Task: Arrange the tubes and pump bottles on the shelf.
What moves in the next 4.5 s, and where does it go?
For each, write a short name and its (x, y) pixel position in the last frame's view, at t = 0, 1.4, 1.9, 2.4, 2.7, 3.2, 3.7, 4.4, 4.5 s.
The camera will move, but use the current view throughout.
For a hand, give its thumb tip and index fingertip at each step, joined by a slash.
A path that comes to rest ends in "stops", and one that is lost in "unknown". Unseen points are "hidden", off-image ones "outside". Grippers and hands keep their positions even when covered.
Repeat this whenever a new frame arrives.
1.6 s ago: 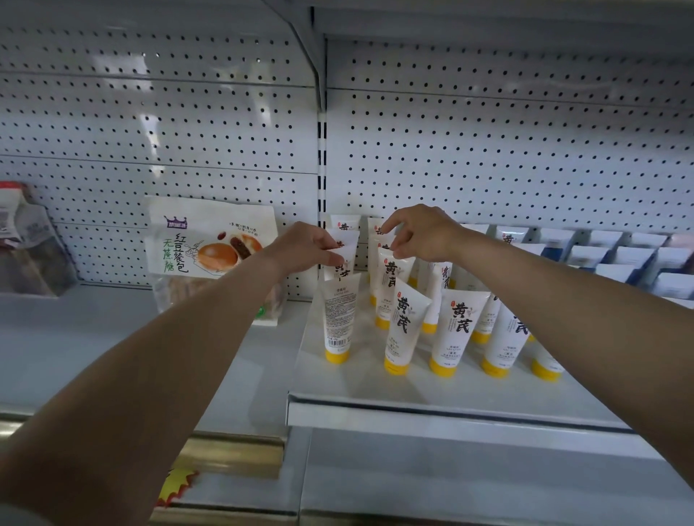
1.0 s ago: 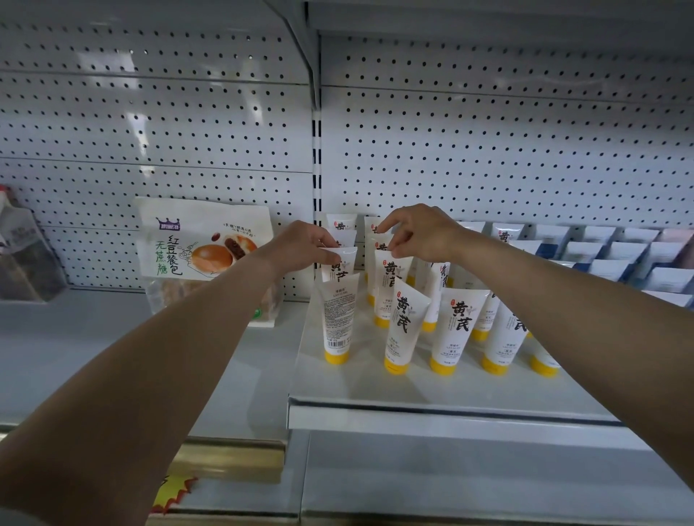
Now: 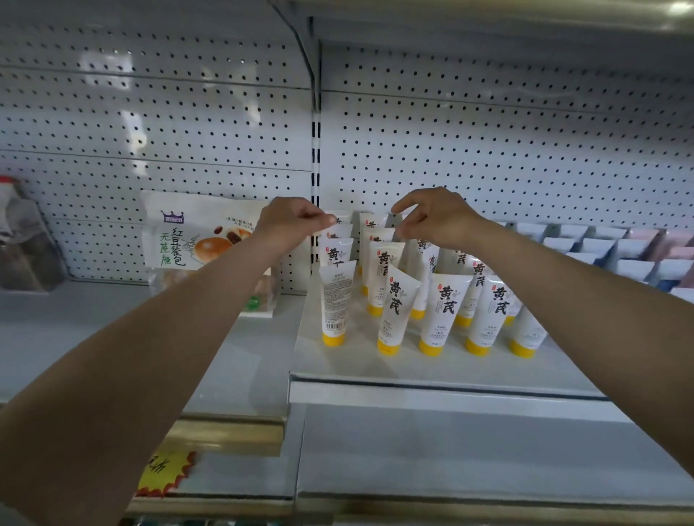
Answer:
white tube with yellow cap: (335, 304) (336, 306) (342, 306) (334, 305) (335, 305) (337, 304) (355, 320) stops
white tube with yellow cap: (426, 266) (426, 266) (426, 266) (426, 266) (426, 266) (426, 266) (426, 266) (437, 248) (436, 249)
left hand: (336, 216)/(327, 217) (338, 259)/(331, 261) (338, 309)/(339, 293) (330, 310)/(330, 290) (331, 310)/(331, 291) (331, 311)/(331, 290) (332, 262)/(323, 237) (436, 253)/(425, 245) (434, 254)/(426, 245)
right hand: (402, 233)/(395, 214) (400, 277)/(390, 253) (395, 283)/(386, 254) (395, 283)/(385, 254) (392, 281)/(384, 252) (389, 281)/(381, 255) (442, 226)/(438, 208) (453, 242)/(449, 222) (451, 242)/(446, 221)

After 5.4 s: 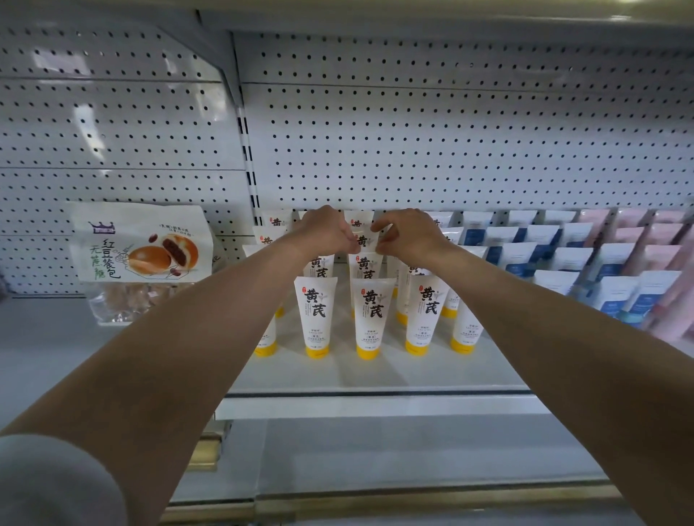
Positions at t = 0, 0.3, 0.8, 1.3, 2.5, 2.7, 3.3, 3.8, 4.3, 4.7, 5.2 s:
left hand: (362, 251)/(356, 243) (364, 250)/(359, 244) (381, 221)/(369, 221) (399, 229)/(391, 230) (392, 206)/(388, 201) (393, 214)/(387, 207) (392, 218)/(390, 214) (389, 219)/(387, 214) (396, 209)/(393, 206) (425, 210)/(423, 206) (428, 216)/(426, 211)
right hand: (377, 248)/(373, 229) (377, 242)/(375, 225) (440, 219)/(437, 206) (502, 227)/(504, 215) (422, 203)/(422, 190) (416, 209)/(414, 195) (413, 214)/(409, 201) (409, 214)/(403, 200) (420, 205)/(416, 191) (446, 210)/(441, 198) (446, 215)/(440, 203)

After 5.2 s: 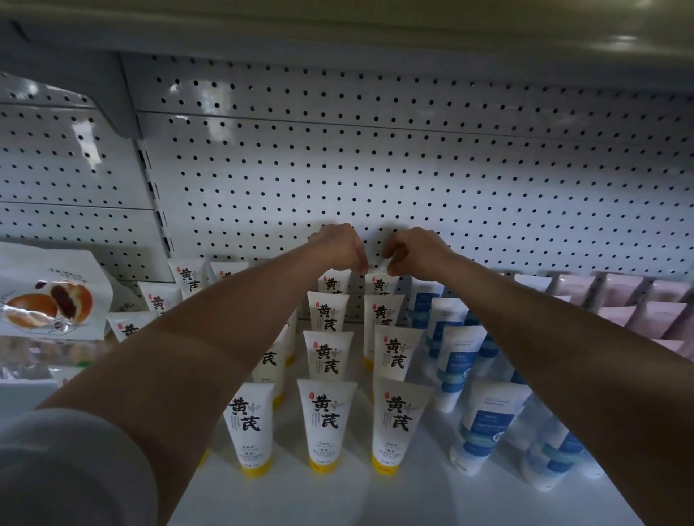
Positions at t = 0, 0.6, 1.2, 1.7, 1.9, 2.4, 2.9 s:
left hand: (369, 274)/(367, 268) (408, 272)/(401, 263) (444, 287)/(434, 275) (409, 298)/(401, 291) (392, 311)/(386, 301) (393, 336)/(387, 323) (387, 335)/(378, 327)
right hand: (392, 273)/(386, 258) (438, 257)/(437, 239) (474, 272)/(473, 259) (460, 299)/(457, 278) (438, 315)/(433, 293) (422, 332)/(416, 306) (418, 336)/(411, 313)

